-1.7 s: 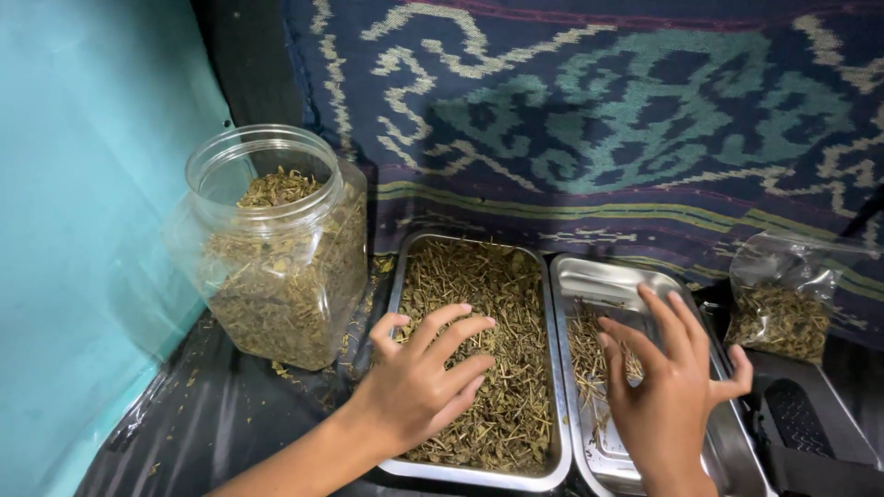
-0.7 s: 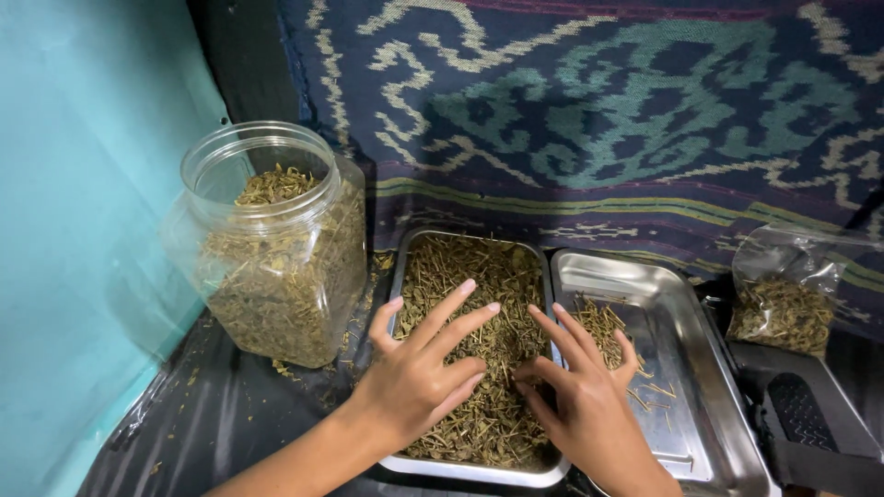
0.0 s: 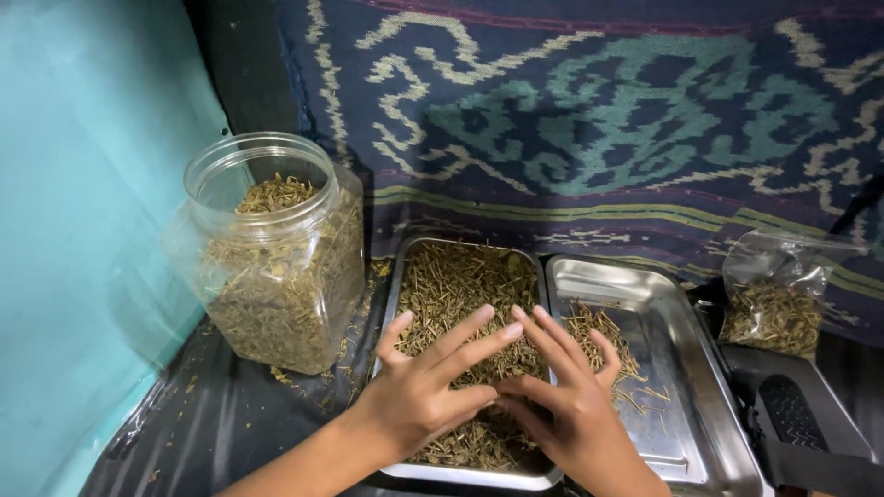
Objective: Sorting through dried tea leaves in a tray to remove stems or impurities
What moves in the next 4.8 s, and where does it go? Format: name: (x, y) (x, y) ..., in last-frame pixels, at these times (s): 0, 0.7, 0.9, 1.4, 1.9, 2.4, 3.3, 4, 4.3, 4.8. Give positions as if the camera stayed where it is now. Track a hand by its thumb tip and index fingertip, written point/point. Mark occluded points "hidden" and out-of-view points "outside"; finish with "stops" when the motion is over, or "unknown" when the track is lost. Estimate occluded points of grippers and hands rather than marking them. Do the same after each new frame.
thin dried tea stem: hidden hidden hidden (520, 383) (495, 395) (498, 385) hidden hidden hidden hidden
left hand: (493, 388)/(492, 397) (461, 362)/(461, 367) (462, 367)/(465, 372) (474, 380)/(475, 377) (477, 377)/(476, 395) (481, 380)/(473, 388) (473, 351)/(469, 366) (492, 384)/(491, 386) (488, 383)/(479, 390) (475, 372)/(472, 376)
right hand: (501, 401)/(500, 394) (598, 350)/(603, 330) (547, 385)/(538, 368) (523, 390)/(523, 393) (502, 404)/(498, 395) (512, 392)/(504, 391) (506, 385)/(506, 383) (502, 397)/(495, 392) (498, 399)/(494, 395) (576, 368)/(571, 343)

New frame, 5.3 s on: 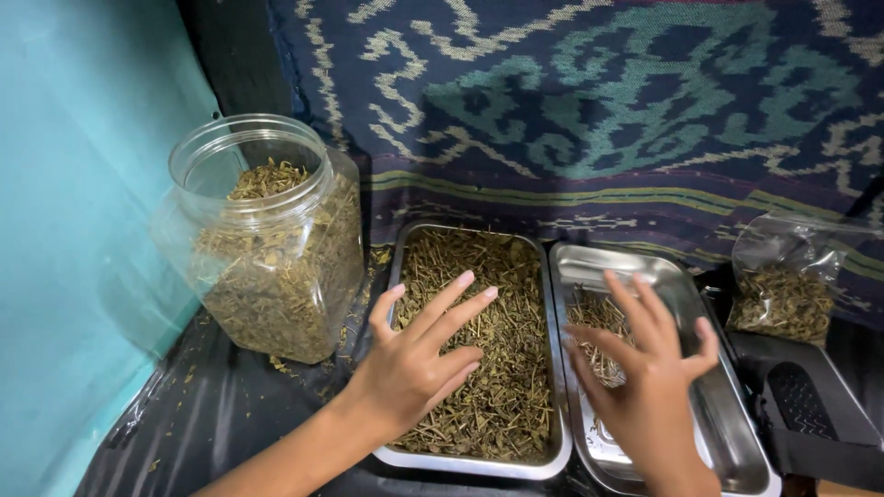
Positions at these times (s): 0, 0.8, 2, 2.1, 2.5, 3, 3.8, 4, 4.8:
left hand: (473, 364)/(481, 362) (461, 372)/(456, 372) (391, 230)/(373, 247) (452, 300)/(449, 300) (467, 371)/(462, 356) (459, 371)/(459, 365) (500, 386)/(496, 382) (496, 386)/(483, 381) (466, 348)/(467, 352)
right hand: (564, 361)/(563, 336) (538, 368)/(531, 352) (526, 378)/(514, 363) (527, 377)/(517, 363) (521, 383)/(515, 366) (517, 385)/(511, 368) (513, 395)/(512, 397) (519, 388)/(518, 390) (536, 379)/(536, 362)

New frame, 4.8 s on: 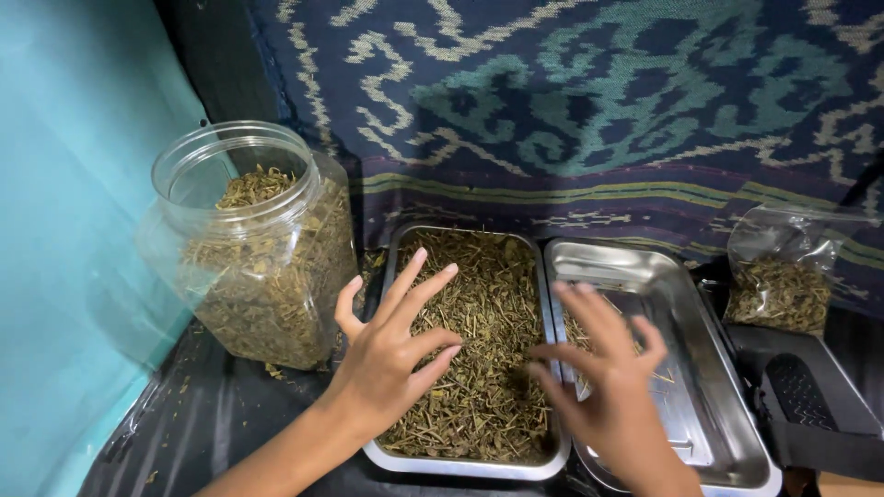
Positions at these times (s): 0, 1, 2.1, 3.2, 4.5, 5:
small dried tea leaf: hidden hidden hidden (491, 396) (370, 242) hidden
left hand: (456, 348)/(458, 352) (481, 387)/(485, 378) (457, 356)/(450, 360) (485, 394)/(480, 390) (360, 210)/(356, 216) (223, 153)/(219, 147)
right hand: (529, 378)/(527, 360) (499, 389)/(499, 384) (504, 395)/(505, 388) (495, 403)/(495, 394) (504, 385)/(494, 372) (499, 387)/(488, 372)

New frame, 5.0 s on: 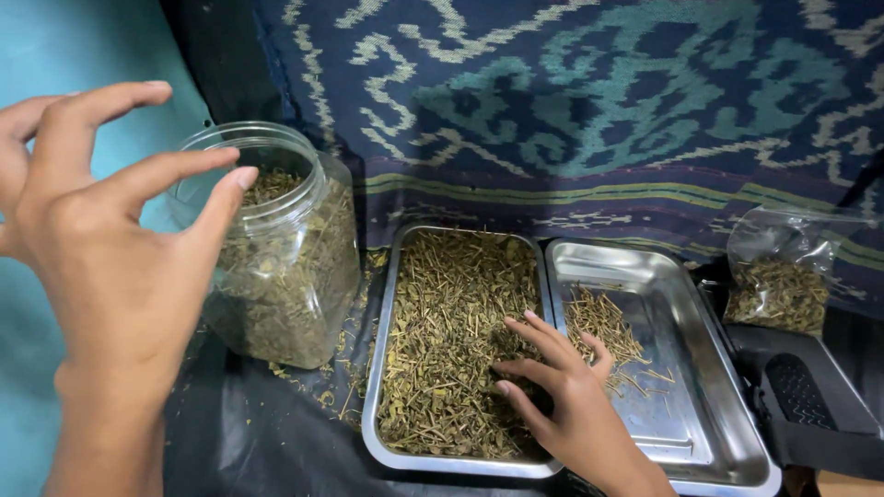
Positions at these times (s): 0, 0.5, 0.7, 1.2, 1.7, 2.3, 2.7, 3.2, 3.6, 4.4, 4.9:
thin dried tea stem: hidden hidden hidden hidden (477, 376) (637, 319) hidden hidden hidden hidden hidden
left hand: (232, 155)/(229, 150) (456, 340)/(461, 326) (459, 380)/(469, 355) (431, 396)/(419, 379) (462, 379)/(446, 378) (452, 370)/(445, 366) (450, 368)/(442, 360) (468, 388)/(461, 382) (478, 401)/(471, 389) (212, 153)/(224, 171) (415, 301)/(415, 286)
right hand: (501, 387)/(491, 372) (503, 389)/(498, 363) (505, 391)/(497, 368) (504, 388)/(497, 371) (496, 396)/(488, 374) (643, 315)/(643, 296) (534, 375)/(528, 361) (496, 395)/(494, 391) (499, 395)/(498, 397) (504, 389)/(491, 387) (507, 382)/(496, 375)

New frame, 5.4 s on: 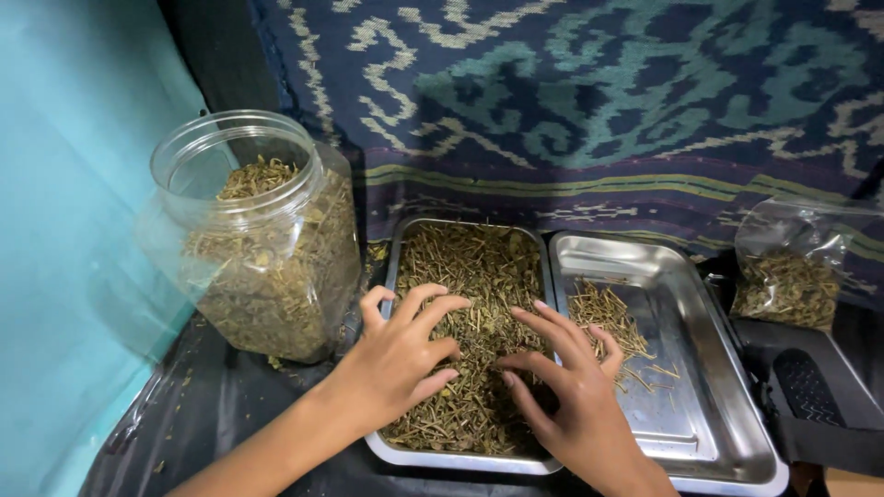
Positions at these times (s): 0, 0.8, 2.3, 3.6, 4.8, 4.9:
small dried tea leaf: hidden hidden hidden (491, 392) (503, 377) (500, 383)
left hand: (448, 376)/(444, 361) (292, 156)/(287, 176) (458, 369)/(454, 364) (484, 396)/(485, 385) (484, 395)/(486, 375) (486, 394)/(493, 376)
right hand: (508, 378)/(496, 370) (505, 382)/(491, 373) (519, 371)/(522, 353) (497, 396)/(496, 393) (506, 385)/(503, 378) (504, 391)/(501, 384)

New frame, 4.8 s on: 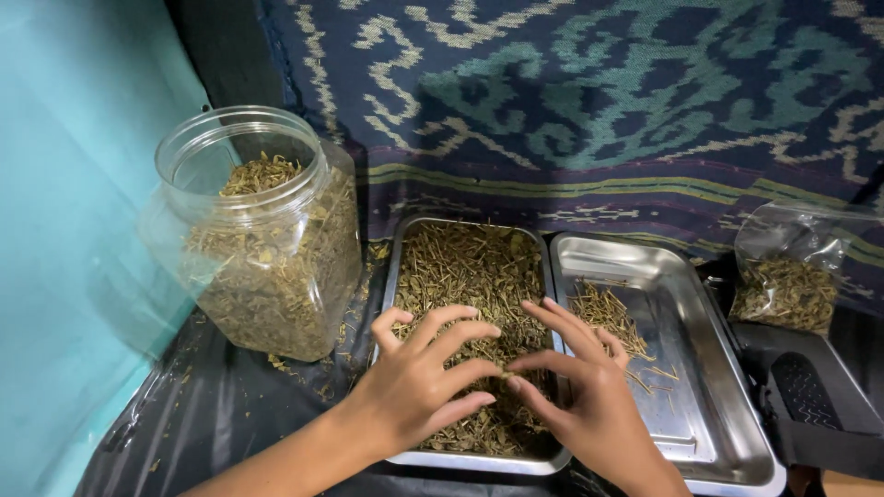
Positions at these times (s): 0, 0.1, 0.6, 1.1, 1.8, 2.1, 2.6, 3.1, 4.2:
small dried tea leaf: (506, 376) (504, 382) (498, 376) (249, 154) hidden hidden hidden hidden hidden
left hand: (487, 394)/(490, 373) (490, 392)/(497, 375) (492, 366)/(487, 375) (230, 138)/(239, 145) (469, 370)/(465, 356) (469, 390)/(472, 366) (488, 398)/(500, 376) (479, 361)/(473, 354) (413, 316)/(417, 300)

